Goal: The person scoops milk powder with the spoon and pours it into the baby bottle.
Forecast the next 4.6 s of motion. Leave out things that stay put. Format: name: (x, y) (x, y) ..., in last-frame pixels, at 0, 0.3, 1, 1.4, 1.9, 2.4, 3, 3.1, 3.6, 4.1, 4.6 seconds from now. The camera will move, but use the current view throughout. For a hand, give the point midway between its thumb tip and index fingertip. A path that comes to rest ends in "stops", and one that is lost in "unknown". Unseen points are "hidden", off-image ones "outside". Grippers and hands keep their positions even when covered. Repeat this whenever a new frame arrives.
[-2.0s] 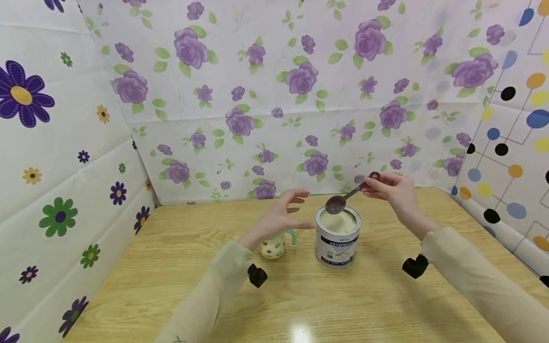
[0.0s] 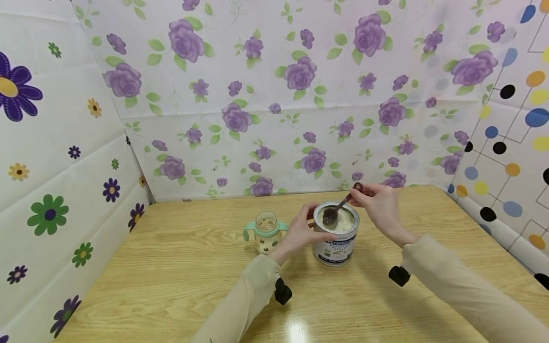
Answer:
brown measuring spoon: (340, 207) (335, 208) (333, 216) (336, 219) (338, 220) (339, 219) (343, 216) (343, 216) (346, 209) stops
right hand: (345, 190) (341, 192) (334, 201) (335, 204) (337, 204) (338, 204) (343, 199) (345, 198) (352, 191) stops

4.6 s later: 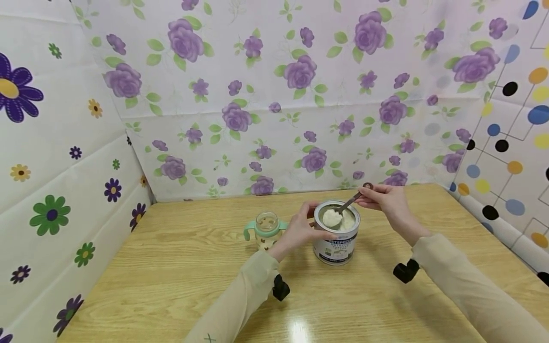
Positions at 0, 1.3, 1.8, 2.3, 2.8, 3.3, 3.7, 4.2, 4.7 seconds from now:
brown measuring spoon: (346, 206) (349, 200) (341, 196) (328, 191) (313, 193) (298, 195) (288, 197) (280, 201) (275, 207)
left hand: (324, 217) (309, 199) (284, 196) (265, 202) (261, 215) (265, 222) stops
right hand: (354, 188) (360, 185) (354, 181) (340, 177) (325, 177) (309, 178) (299, 180) (289, 182) (280, 189)

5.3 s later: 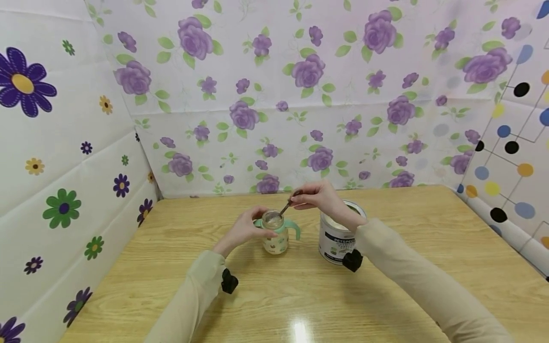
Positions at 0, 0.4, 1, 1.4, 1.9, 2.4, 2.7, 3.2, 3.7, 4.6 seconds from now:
brown measuring spoon: (283, 211) (283, 211) (283, 208) (285, 203) (294, 194) (326, 186) (340, 187) (353, 193) (356, 196) (355, 205)
left hand: (272, 222) (272, 222) (272, 222) (271, 223) (270, 217) (276, 205) (292, 202) (318, 207) (327, 214) (333, 218)
right hand: (288, 196) (290, 196) (290, 195) (295, 187) (310, 178) (341, 172) (354, 173) (364, 178) (365, 181) (358, 188)

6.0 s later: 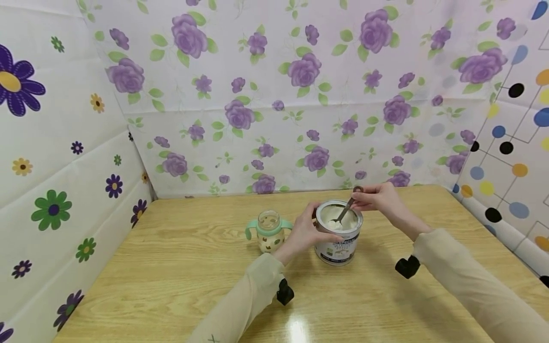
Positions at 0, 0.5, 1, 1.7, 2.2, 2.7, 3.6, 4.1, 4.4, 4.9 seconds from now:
brown measuring spoon: (345, 212) (346, 206) (348, 205) (349, 204) (348, 204) (349, 204) (353, 199) (348, 192) (342, 185) (321, 185)
left hand: (330, 219) (329, 219) (329, 219) (329, 219) (329, 219) (329, 219) (321, 207) (305, 196) (289, 191) (265, 195)
right hand: (347, 194) (354, 187) (357, 186) (358, 187) (358, 188) (359, 188) (364, 185) (360, 178) (355, 173) (332, 173)

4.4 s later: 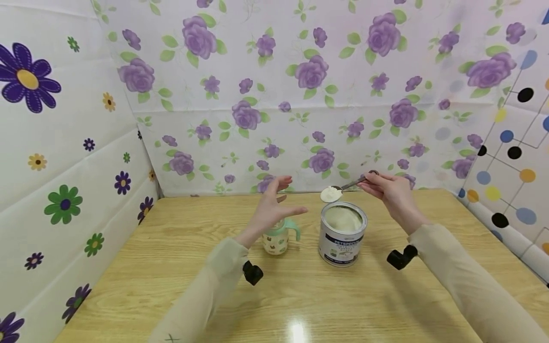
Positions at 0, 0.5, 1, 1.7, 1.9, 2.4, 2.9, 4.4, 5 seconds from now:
brown measuring spoon: (347, 187) (326, 186) (308, 189) (295, 196) (293, 197) (288, 199) (284, 202) (283, 212) (285, 204)
left hand: (295, 191) (271, 195) (265, 209) (271, 220) stops
right hand: (360, 174) (338, 174) (320, 175) (307, 179) (304, 180) (298, 181) (292, 184) (288, 197) (294, 188)

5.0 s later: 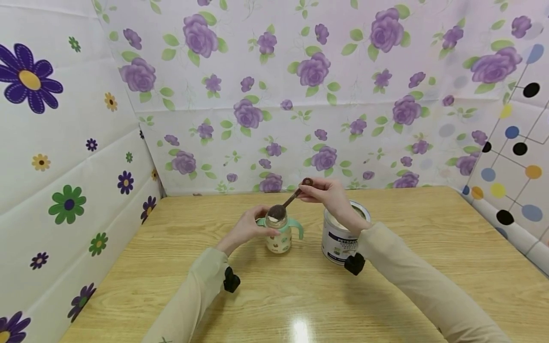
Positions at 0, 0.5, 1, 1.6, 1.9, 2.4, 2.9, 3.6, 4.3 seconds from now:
brown measuring spoon: (287, 203) (287, 205) (287, 207) (297, 193) (307, 190) (336, 182) (353, 185) (359, 194) (357, 199)
left hand: (274, 221) (275, 220) (275, 221) (274, 221) (275, 220) (276, 200) (307, 205) (329, 214) (335, 217)
right hand: (297, 186) (296, 191) (296, 190) (312, 180) (325, 176) (350, 168) (367, 172) (367, 180) (364, 185)

